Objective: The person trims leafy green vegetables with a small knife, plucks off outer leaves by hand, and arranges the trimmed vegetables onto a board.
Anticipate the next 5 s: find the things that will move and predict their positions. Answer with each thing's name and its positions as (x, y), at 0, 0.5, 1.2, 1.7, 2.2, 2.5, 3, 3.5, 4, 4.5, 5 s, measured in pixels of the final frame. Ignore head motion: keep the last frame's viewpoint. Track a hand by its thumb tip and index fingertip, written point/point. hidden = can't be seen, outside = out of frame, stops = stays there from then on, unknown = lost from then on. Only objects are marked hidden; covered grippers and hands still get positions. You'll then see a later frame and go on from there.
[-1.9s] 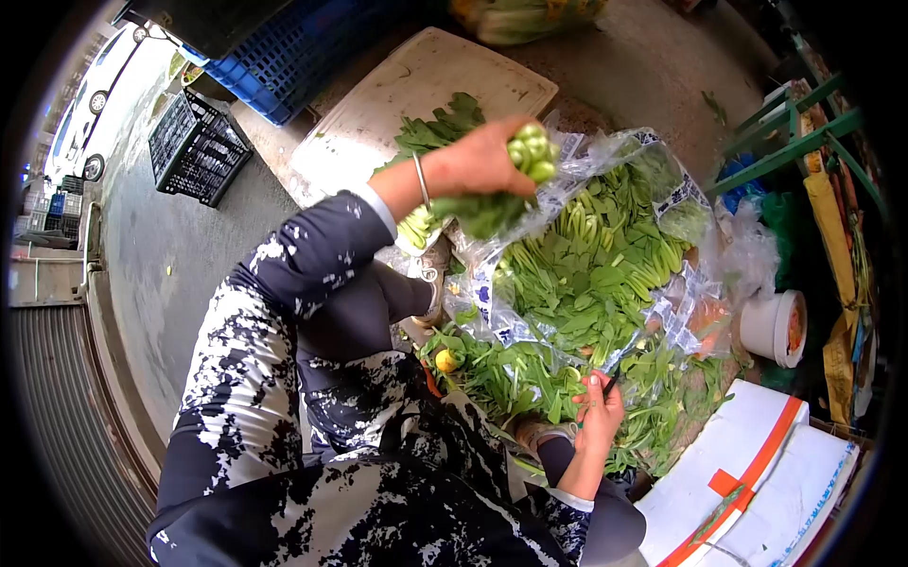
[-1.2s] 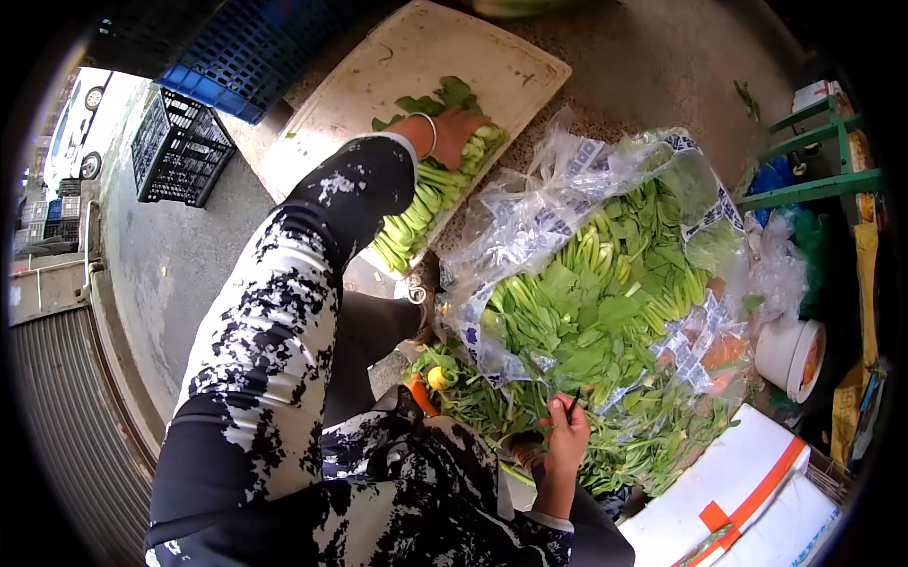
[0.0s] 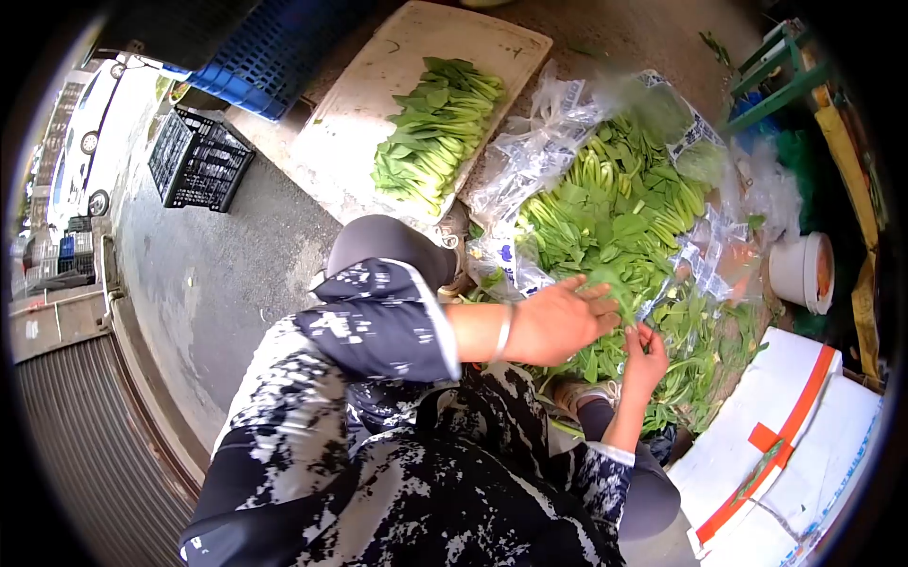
small green-handled knife: (638, 335) (638, 392) (626, 365) (617, 347) (644, 308) (654, 315) (649, 378) (637, 384) (641, 380) (617, 367) (653, 276)
bunch of bok choy: (610, 291) (626, 357) (611, 346) (603, 340) (607, 330) (605, 334) (617, 358) (630, 350) (633, 350) (621, 334) (615, 304)
left hand: (576, 341)/(613, 315) (623, 366)/(616, 367) (608, 355)/(607, 346) (599, 353)/(595, 338) (605, 334)/(600, 326) (623, 297)/(624, 307) (621, 374)/(627, 358) (636, 362)/(629, 359) (638, 363)/(630, 358) (621, 350)/(620, 336) (620, 320)/(610, 302)
right hand: (632, 330)/(641, 326) (666, 382)/(642, 355) (621, 358)/(623, 349) (603, 348)/(601, 348) (629, 308)/(644, 312) (646, 314)/(652, 317) (640, 366)/(625, 369) (654, 369)/(638, 366) (657, 373)/(643, 373) (632, 361)/(622, 363) (642, 273)/(639, 284)

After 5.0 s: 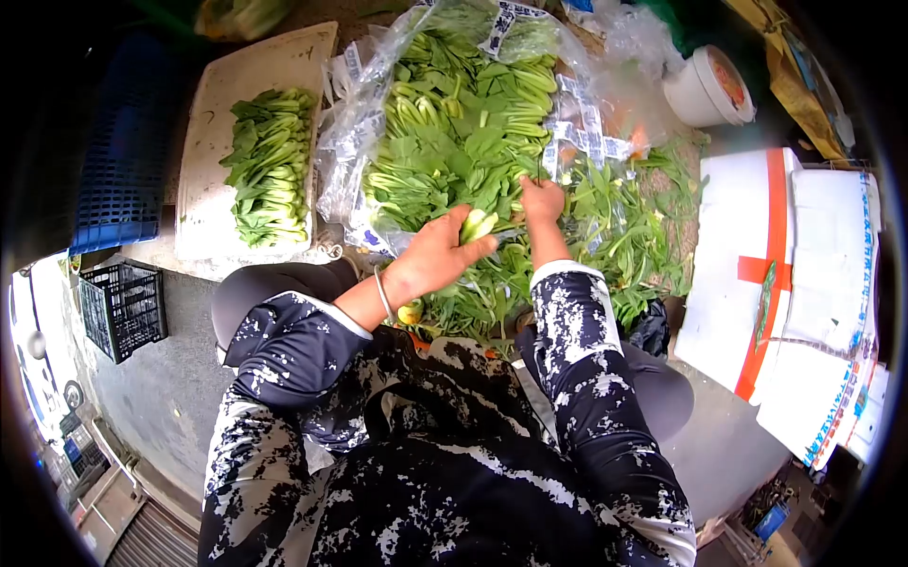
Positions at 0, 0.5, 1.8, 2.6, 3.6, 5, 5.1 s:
small green-handled knife: (538, 174) (541, 244) hidden (524, 256) hidden hidden (525, 183)
bunch of bok choy: (477, 227) (486, 228) (458, 219) (495, 242) (463, 207) (465, 223) (468, 227)
left hand: (489, 239)/(474, 227) (507, 242)/(500, 224) (493, 245)/(488, 226) (509, 268)/(501, 248) (485, 232)/(474, 211) (487, 250)/(478, 228) (488, 254)/(482, 234)
right hand: (524, 178)/(527, 190) (512, 248)/(514, 240) (533, 148)/(541, 152) (530, 265)/(523, 245) (504, 175)/(503, 184) (510, 207)/(522, 201) (510, 187)/(531, 168)

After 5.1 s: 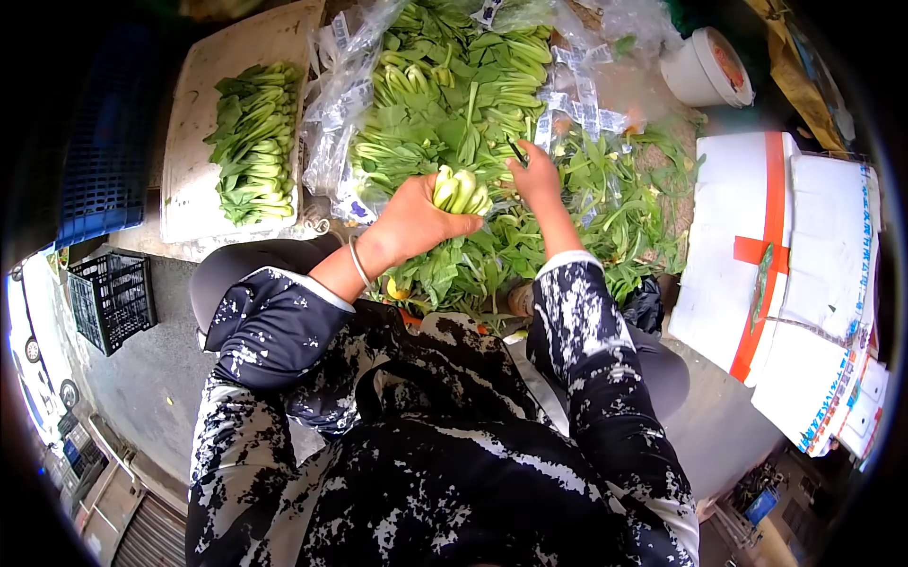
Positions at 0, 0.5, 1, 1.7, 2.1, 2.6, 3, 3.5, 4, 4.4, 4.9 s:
small green-handled knife: (518, 153) (515, 164) (592, 149) (580, 192) (562, 221) (564, 222) (573, 230) (570, 251) (589, 250) (562, 241) (534, 244)
bunch of bok choy: (460, 194) (472, 228) (481, 228) (508, 208) (512, 217) (519, 221) (516, 245) (477, 266) (487, 250) (468, 234) (483, 241)
left hand: (481, 223)/(474, 201) (476, 261)/(476, 237) (478, 258)/(475, 230) (496, 252)/(508, 227) (510, 263)/(517, 237) (508, 265)/(518, 240) (504, 284)/(515, 261) (458, 311)/(486, 283) (496, 290)/(508, 260) (482, 267)/(496, 224) (493, 282)/(513, 229)
right hand: (503, 157)/(525, 138) (502, 181)/(521, 161) (566, 141)/(566, 138) (541, 197)/(545, 181) (567, 232)/(562, 198) (563, 233)/(569, 210) (572, 243)/(575, 211) (581, 275)/(559, 241) (549, 257)/(563, 228) (542, 258)/(552, 233) (499, 268)/(498, 229)

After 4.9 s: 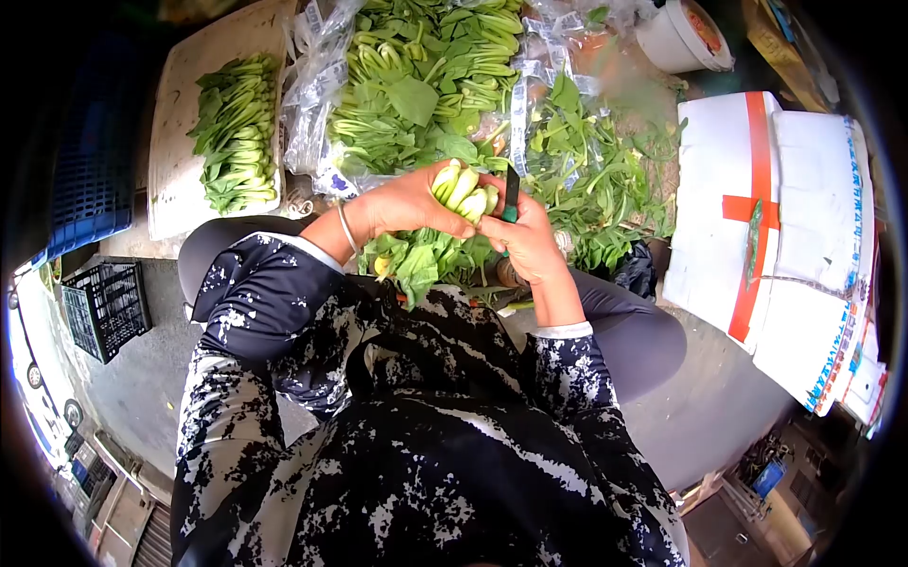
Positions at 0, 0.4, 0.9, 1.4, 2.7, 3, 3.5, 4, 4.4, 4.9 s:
small green-handled knife: (511, 196) (520, 186) (531, 175) (502, 182) hidden hidden (529, 154) (539, 188) (557, 185) (538, 180)
bunch of bok choy: (460, 196) (437, 166) (461, 189) (461, 191) (409, 158) (407, 170) (456, 206) (491, 211) (500, 215) (498, 221)
left hand: (472, 234)/(489, 183) (460, 192)/(439, 138) (467, 227)/(479, 180) (468, 231)/(471, 185) (433, 206)/(437, 149) (427, 217)/(436, 165) (455, 232)/(484, 181) (481, 257)/(510, 201) stops
right hand: (477, 221)/(475, 185) (505, 161)/(510, 170) (496, 183)/(501, 173) (502, 184)/(498, 171) (446, 115)/(454, 91) (457, 123)/(464, 104) (494, 173)/(502, 152) (545, 193)/(536, 167) (564, 189)/(564, 170) (539, 189)/(542, 167)

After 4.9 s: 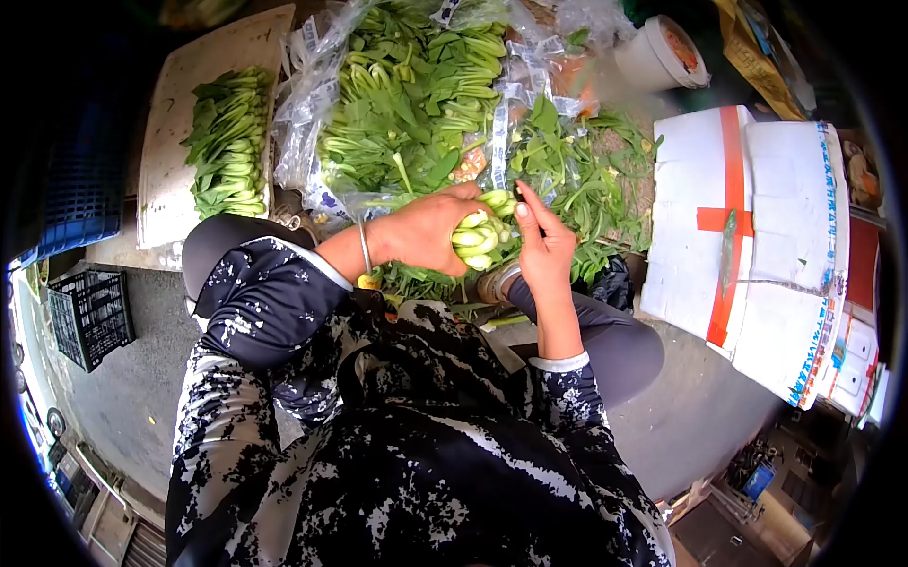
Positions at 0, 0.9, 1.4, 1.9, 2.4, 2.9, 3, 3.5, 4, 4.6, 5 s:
small green-handled knife: (518, 197) (539, 187) (536, 191) (561, 183) (500, 161) hidden hidden hidden hidden (524, 127) (526, 101)
bunch of bok choy: (481, 234) (479, 199) (472, 198) (340, 124) (209, 37) (255, 63) (258, 54) stops
bunch of bok choy: hidden hidden hidden hidden hidden hidden hidden (474, 87) (469, 78) (486, 149) (472, 110)
left hand: (461, 266)/(492, 223) (486, 244)/(502, 184) (484, 246)/(488, 164) (372, 164)/(370, 80) (220, 46)/(219, 12) (252, 75)/(261, 46) (251, 72)/(256, 40) (440, 150)/(451, 108) (462, 162)/(468, 137) (487, 169)/(485, 108) (492, 136)/(491, 102)
right hand: (518, 205)/(521, 185) (509, 192)/(514, 189) (504, 189)/(501, 183) (532, 191)/(525, 171) (474, 157)/(476, 148) (496, 134)/(496, 126) (503, 130)/(499, 118) (487, 70)/(490, 84) (479, 66)/(496, 73) (488, 150)/(510, 133) (535, 108)/(519, 89)

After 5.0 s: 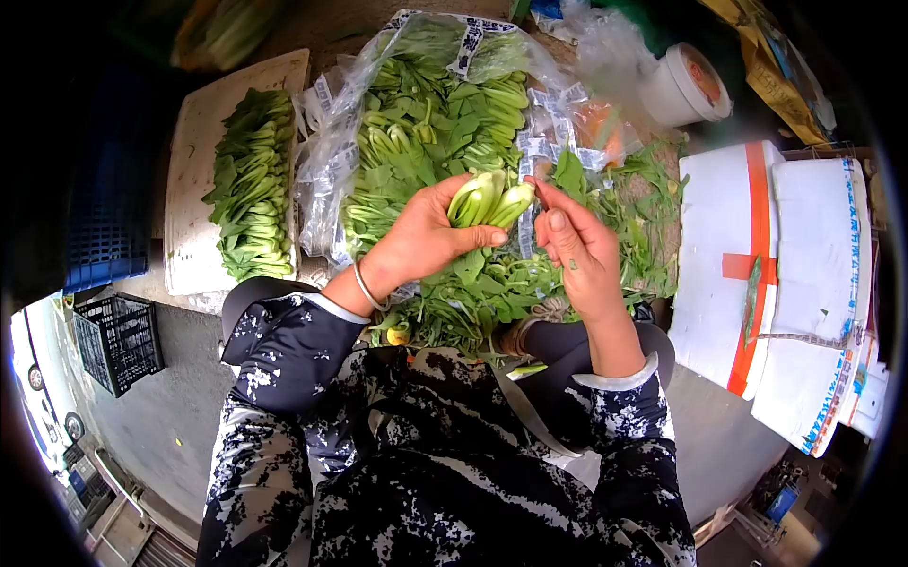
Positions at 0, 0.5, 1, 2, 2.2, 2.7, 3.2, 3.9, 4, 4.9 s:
small green-handled knife: (541, 203) (554, 205) (528, 213) (513, 220) (526, 205) (562, 206) (563, 214) (564, 222) hidden hidden
bunch of bok choy: (485, 206) (493, 203) (490, 210) (483, 206) (491, 208) (494, 234) (502, 245) (464, 229) (472, 238) (469, 240)
left hand: (505, 238)/(505, 194) (503, 227)/(508, 190) (493, 220)/(517, 194) (483, 218)/(501, 186) (495, 230)/(504, 197) (522, 242)/(522, 198) (519, 233)/(527, 217) (470, 239)/(474, 218) (481, 252)/(490, 229) (462, 260)/(475, 232)
right hand: (549, 216)/(534, 184) (559, 217)/(537, 200) (536, 232)/(530, 192) (521, 234)/(514, 198) (526, 227)/(527, 190) (536, 212)/(535, 193) (526, 226)/(524, 215) (540, 251)/(558, 248) (511, 266)/(524, 254) (485, 153)/(493, 167)

